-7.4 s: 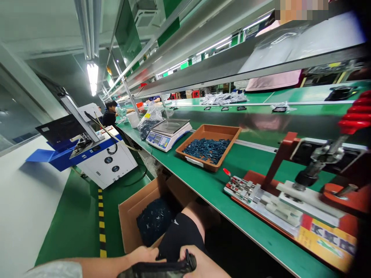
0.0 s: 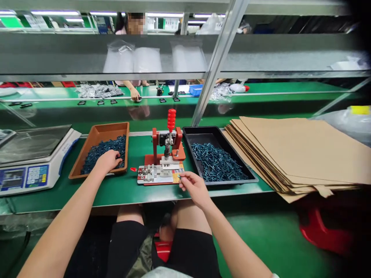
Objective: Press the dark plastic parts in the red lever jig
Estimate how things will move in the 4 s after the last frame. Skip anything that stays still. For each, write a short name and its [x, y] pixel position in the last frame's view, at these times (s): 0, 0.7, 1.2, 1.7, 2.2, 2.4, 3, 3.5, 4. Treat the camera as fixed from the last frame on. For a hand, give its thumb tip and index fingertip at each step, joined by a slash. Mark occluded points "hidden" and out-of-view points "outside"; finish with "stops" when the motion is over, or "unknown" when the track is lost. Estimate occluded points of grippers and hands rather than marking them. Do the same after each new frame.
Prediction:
flat dark plastic part: hidden [119, 160] [117, 159] [113, 149] [157, 172] hidden hidden hidden hidden
left hand: [122, 160]/[120, 160] [120, 160]/[118, 162] [119, 161]/[117, 162] [114, 151]/[114, 151] [158, 172]/[159, 172] [161, 170]/[163, 172] [165, 174]/[164, 171] stops
right hand: [181, 178]/[180, 177] [182, 176]/[179, 173] [179, 177]/[177, 173] [179, 177]/[180, 176] [181, 177]/[178, 177] [182, 177]/[179, 177] [177, 172]/[174, 172] [169, 172]/[165, 170] [169, 172]/[164, 169]

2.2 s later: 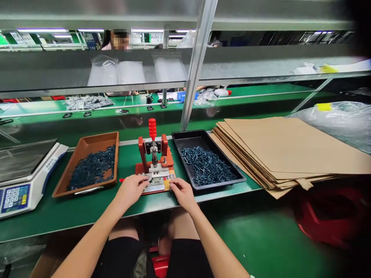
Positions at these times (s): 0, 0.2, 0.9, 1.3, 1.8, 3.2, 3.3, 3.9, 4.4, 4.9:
left hand: [147, 180]/[149, 180] [152, 177]/[153, 179] [156, 181]/[155, 178] [156, 183]/[156, 180] [156, 181]/[155, 180] [156, 181]/[156, 180] [156, 182]/[156, 179] [134, 164]/[135, 155] [120, 162]/[122, 150] [138, 159]/[136, 149]
right hand: [171, 183]/[169, 183] [172, 182]/[170, 182] [167, 178]/[164, 178] [159, 179]/[155, 177] [160, 179]/[155, 176] [161, 178]/[156, 175] [161, 178]/[156, 175] [161, 177]/[156, 174] [162, 177]/[157, 173] [166, 177]/[162, 167]

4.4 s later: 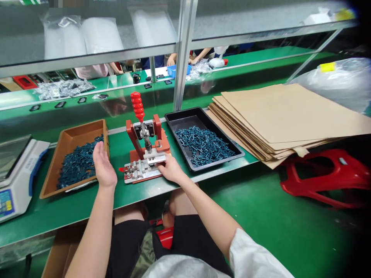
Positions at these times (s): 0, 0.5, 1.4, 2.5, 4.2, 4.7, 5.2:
large red jig lever: [137, 106] [137, 106] [146, 138] [133, 109] stops
small red toggle clamp handle: [122, 170] hidden hidden [126, 163] [114, 173] stops
thin dark plastic part: hidden hidden hidden hidden hidden [171, 158] [164, 164]
left hand: [107, 155]/[108, 141] [128, 149]/[125, 138] [153, 139]/[164, 130] [120, 166]/[131, 163] unknown
right hand: [157, 164]/[152, 161] [162, 163]/[156, 153] unknown

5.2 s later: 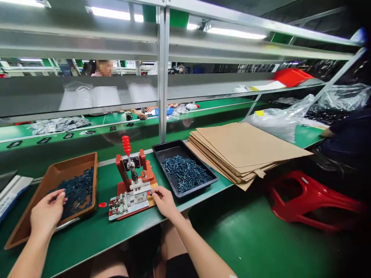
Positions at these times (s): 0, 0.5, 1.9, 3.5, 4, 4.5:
large red jig lever: [126, 145] [126, 145] [126, 145] [126, 145] [125, 146] [128, 165]
flat dark plastic part: [63, 193] [133, 191] hidden hidden hidden hidden
left hand: [67, 190]/[68, 189] [131, 192]/[133, 196] [142, 201]/[141, 195] [133, 186]/[129, 176] [135, 150]/[120, 133] [143, 164]/[141, 150]
right hand: [155, 193]/[152, 194] [154, 190]/[154, 190] [145, 195]/[141, 193] stops

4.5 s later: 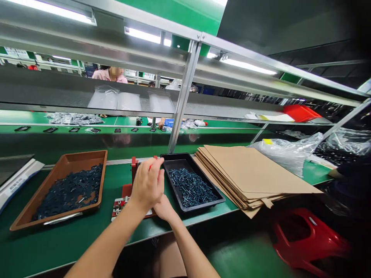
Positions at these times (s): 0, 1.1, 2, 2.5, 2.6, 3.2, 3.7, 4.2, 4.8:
large red jig lever: [151, 166] [150, 148] stops
thin dark plastic part: hidden hidden hidden hidden hidden [178, 184] [161, 197] stops
flat dark plastic part: hidden hidden hidden hidden hidden hidden hidden [71, 182] [130, 191]
left hand: [161, 168]/[163, 154] [117, 197]/[118, 193] [102, 276]/[107, 277] outside outside [73, 191]/[71, 197] [68, 185]/[66, 188] [73, 181]/[69, 180] [131, 193]/[131, 189]

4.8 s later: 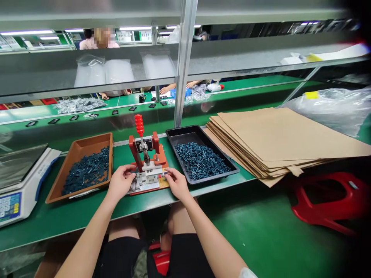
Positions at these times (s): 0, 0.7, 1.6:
left hand: [135, 173]/[136, 169] [148, 178]/[149, 181] [151, 184]/[150, 178]
right hand: [166, 175]/[164, 172] [166, 174]/[164, 174] [155, 178]/[151, 177]

